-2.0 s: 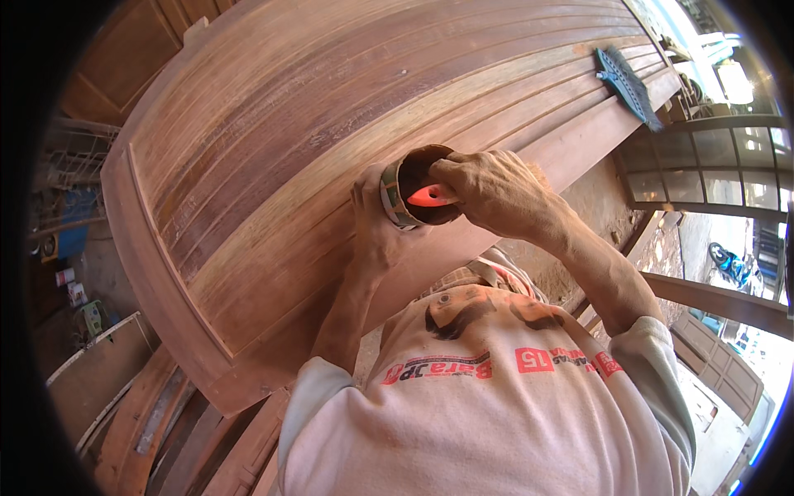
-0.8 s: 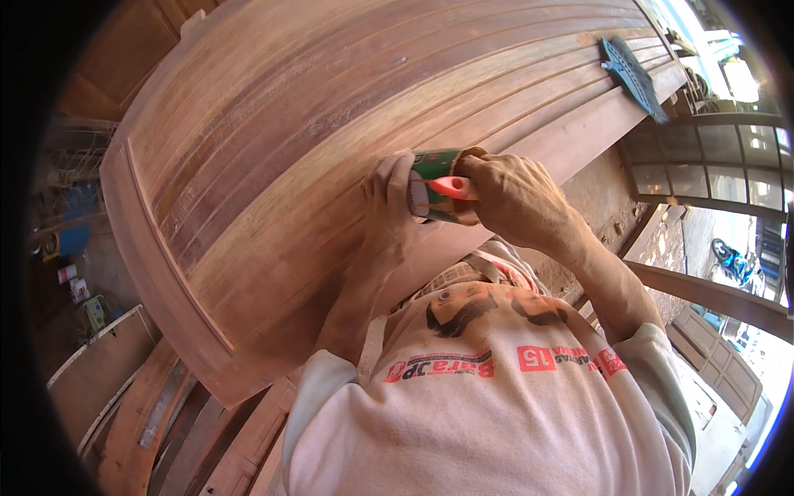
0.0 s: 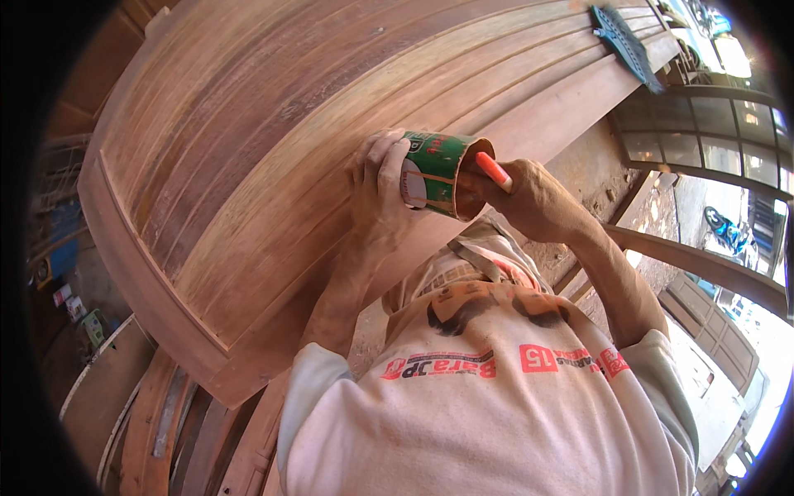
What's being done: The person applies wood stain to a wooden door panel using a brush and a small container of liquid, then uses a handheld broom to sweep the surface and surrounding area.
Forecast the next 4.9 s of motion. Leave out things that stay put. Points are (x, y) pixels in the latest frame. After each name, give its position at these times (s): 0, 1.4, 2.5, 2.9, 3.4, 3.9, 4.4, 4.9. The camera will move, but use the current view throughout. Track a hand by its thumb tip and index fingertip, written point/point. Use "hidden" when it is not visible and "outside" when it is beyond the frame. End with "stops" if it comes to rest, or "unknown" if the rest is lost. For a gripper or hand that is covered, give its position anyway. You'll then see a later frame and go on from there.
green tin can of wood stain: (444, 175) (449, 178) (384, 240) (407, 238) (408, 246) (379, 259) (362, 241) (346, 192)
paintbrush with red-tipped handle: (495, 174) (501, 188) (346, 186) (609, 207) (480, 260) (414, 254) (413, 259) (429, 169)
wooden stirring stick: hidden (541, 203) (411, 256) (364, 275) (364, 276) (348, 280) (320, 265) (299, 215)
left hand: (438, 182)/(407, 140) (418, 182)/(374, 148) (415, 203)/(372, 171) (442, 236)/(374, 191) (450, 259)/(377, 196) (431, 257)/(361, 191) (423, 243)/(386, 180) (393, 203)/(344, 152)
right hand: (477, 184)/(470, 184) (467, 167)/(453, 183) (343, 234)/(357, 203) (584, 225)/(513, 118) (471, 293)/(467, 271) (410, 259)/(395, 246) (410, 265)/(401, 255) (416, 167)/(416, 163)

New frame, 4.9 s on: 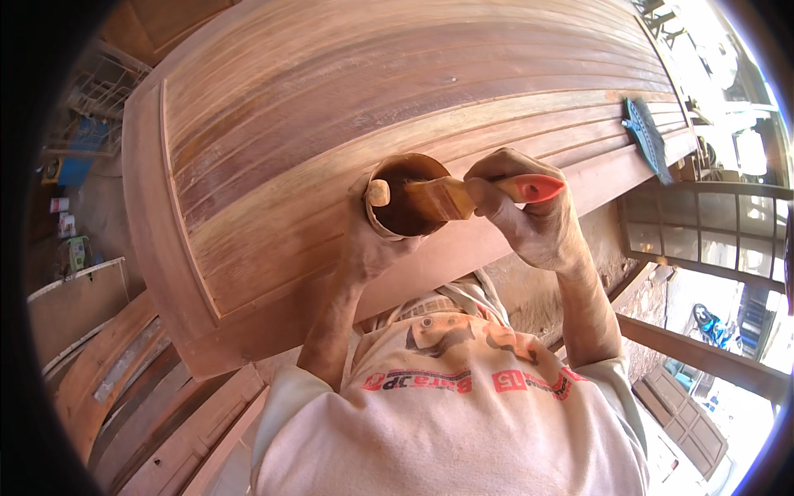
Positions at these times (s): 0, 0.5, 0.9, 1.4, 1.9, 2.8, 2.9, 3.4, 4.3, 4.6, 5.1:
green tin can of wood stain: (407, 196) (437, 137) (429, 154) stops
paintbrush with red-tipped handle: (481, 193) (464, 142) (506, 102) (481, 54) (264, 66) (331, 46) (370, 34) (324, 44) (366, 43) (438, 25) (395, 30)
wooden stirring stick: (378, 193) (428, 128) (416, 148) (407, 154) stops
left hand: (428, 225)/(402, 169) (436, 186)/(398, 143) (413, 207)/(386, 176) (233, 242)/(206, 242) (196, 242)/(182, 249) (199, 237)/(182, 244) (198, 238)/(182, 245) stops
right hand: (473, 188)/(472, 187) (496, 114)/(462, 126) (524, 90)/(515, 90) (496, 43)/(486, 44) (250, 65)/(259, 63) (327, 49)/(336, 51) (365, 34)/(374, 35) (333, 51)/(316, 53) (367, 49)/(371, 46) (426, 30)/(431, 30) (401, 30)/(399, 27)

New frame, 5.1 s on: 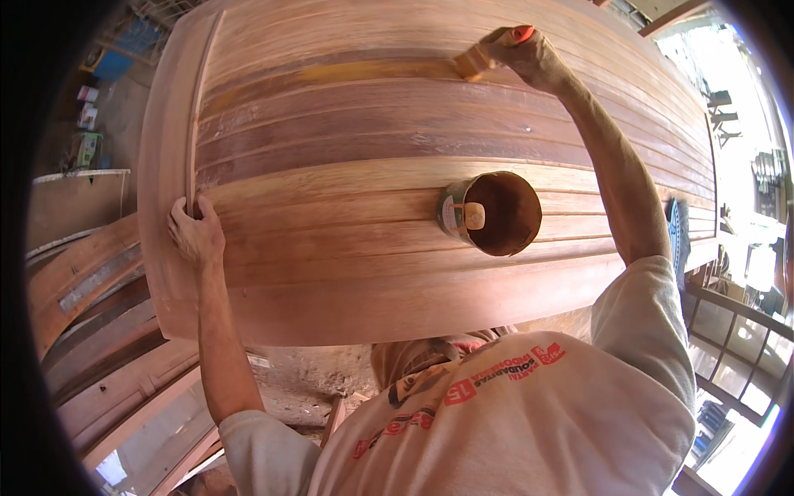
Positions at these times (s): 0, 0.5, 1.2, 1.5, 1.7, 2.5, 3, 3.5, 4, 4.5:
paintbrush with red-tipped handle: (490, 52) (608, 157) (502, 222) (513, 223) (547, 220) (617, 221) (261, 80) (230, 85) (226, 75) (235, 83)
left hand: (202, 195)/(184, 198) (201, 196)/(182, 198) (204, 194)/(186, 197) (204, 195)/(185, 196) (204, 193)/(186, 195) (188, 182)/(165, 175) (171, 153)/(154, 152) stops
right hand: (496, 55)/(496, 50) (607, 158)/(604, 140) (504, 227)/(504, 226) (514, 231)/(516, 226) (542, 223)/(547, 220) (674, 258)/(655, 223) (267, 66)/(275, 66) (223, 76)/(236, 78) (218, 71)/(230, 74) (234, 69)/(245, 71)

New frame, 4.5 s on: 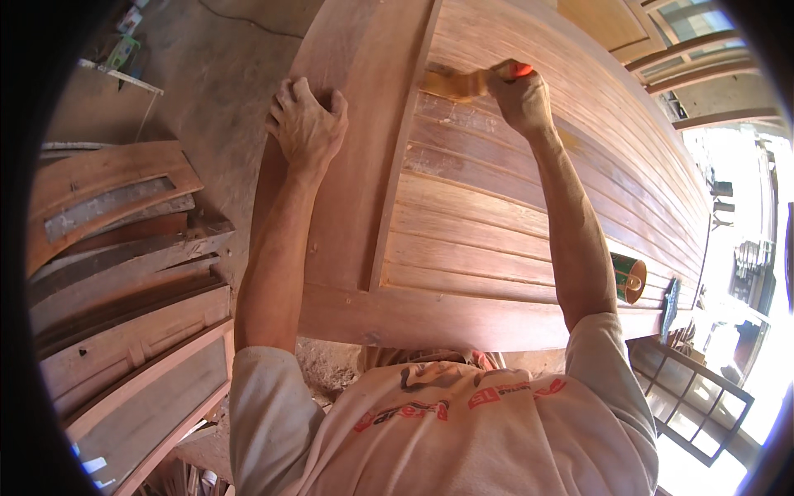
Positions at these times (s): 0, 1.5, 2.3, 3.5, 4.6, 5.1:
paintbrush with red-tipped handle: (478, 81) (489, 85) (681, 277) (623, 275) (654, 299) (648, 295)
left hand: (336, 94)/(302, 82) (329, 95)/(292, 79) (314, 91)/(280, 77) (304, 89)/(273, 79) (289, 85)/(261, 76) (376, 101)/(347, 75)
right hand: (492, 71)/(491, 77) (489, 83)/(489, 89) (685, 269)/(680, 272) (617, 274)/(617, 273) (659, 298)/(654, 295) (653, 294)/(646, 286)

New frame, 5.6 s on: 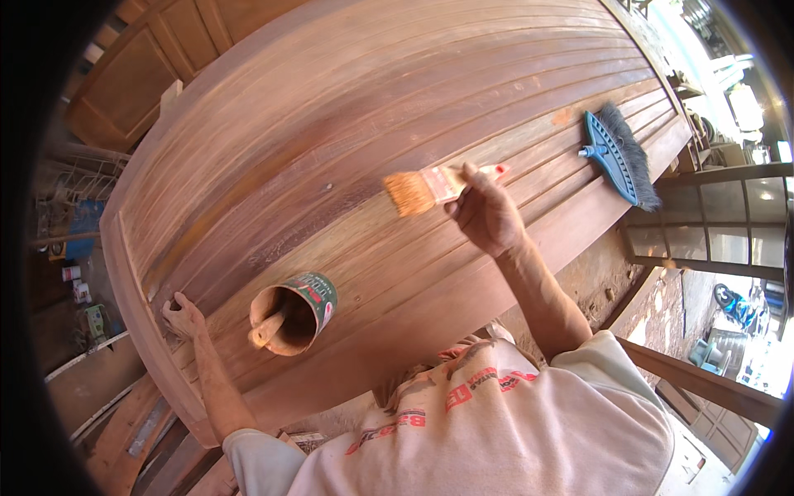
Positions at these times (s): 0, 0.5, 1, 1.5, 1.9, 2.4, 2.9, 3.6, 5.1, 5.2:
paintbrush with red-tipped handle: (442, 185) (567, 82) (537, 77) (505, 83) (471, 98) (469, 97) (531, 80) (455, 110) (438, 83) (446, 80)
right hand: (473, 162)/(461, 169) (567, 74)/(563, 75) (533, 66)/(537, 74) (496, 76)/(502, 88) (467, 89)/(471, 98) (453, 105)/(465, 102) (518, 72)/(525, 82) (447, 111)/(450, 117) (433, 76)/(437, 74) (441, 73)/(447, 71)

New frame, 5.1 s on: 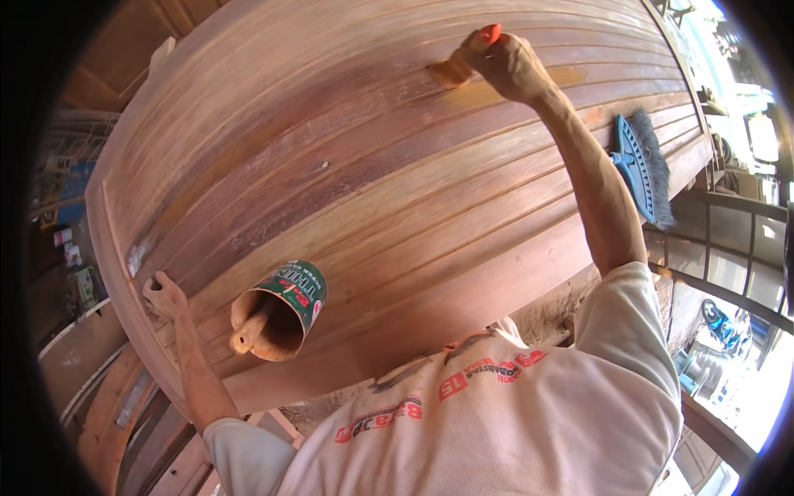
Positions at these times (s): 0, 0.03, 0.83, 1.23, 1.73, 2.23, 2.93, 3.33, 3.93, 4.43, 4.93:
paintbrush with red-tipped handle: (463, 58) (472, 56) (569, 46) (367, 137) (277, 313) (299, 315) (290, 314) (316, 277) (325, 163) (291, 128) (450, 65)
left hand: (159, 272)/(150, 280) (159, 271)/(149, 279) (160, 265)/(150, 274) (162, 260)/(151, 269) (166, 257)/(153, 268) (168, 254)/(153, 267) (169, 251)/(154, 263) (167, 256)/(153, 269) stops
right hand: (458, 50)/(462, 47) (468, 47)/(474, 46) (547, 44)/(555, 50) (363, 134)/(364, 108) (273, 323)/(280, 316) (306, 319)/(307, 314) (301, 323)/(296, 314) (340, 253)/(329, 247) (348, 142)/(340, 150) (285, 126)/(296, 125) (439, 57)/(451, 61)

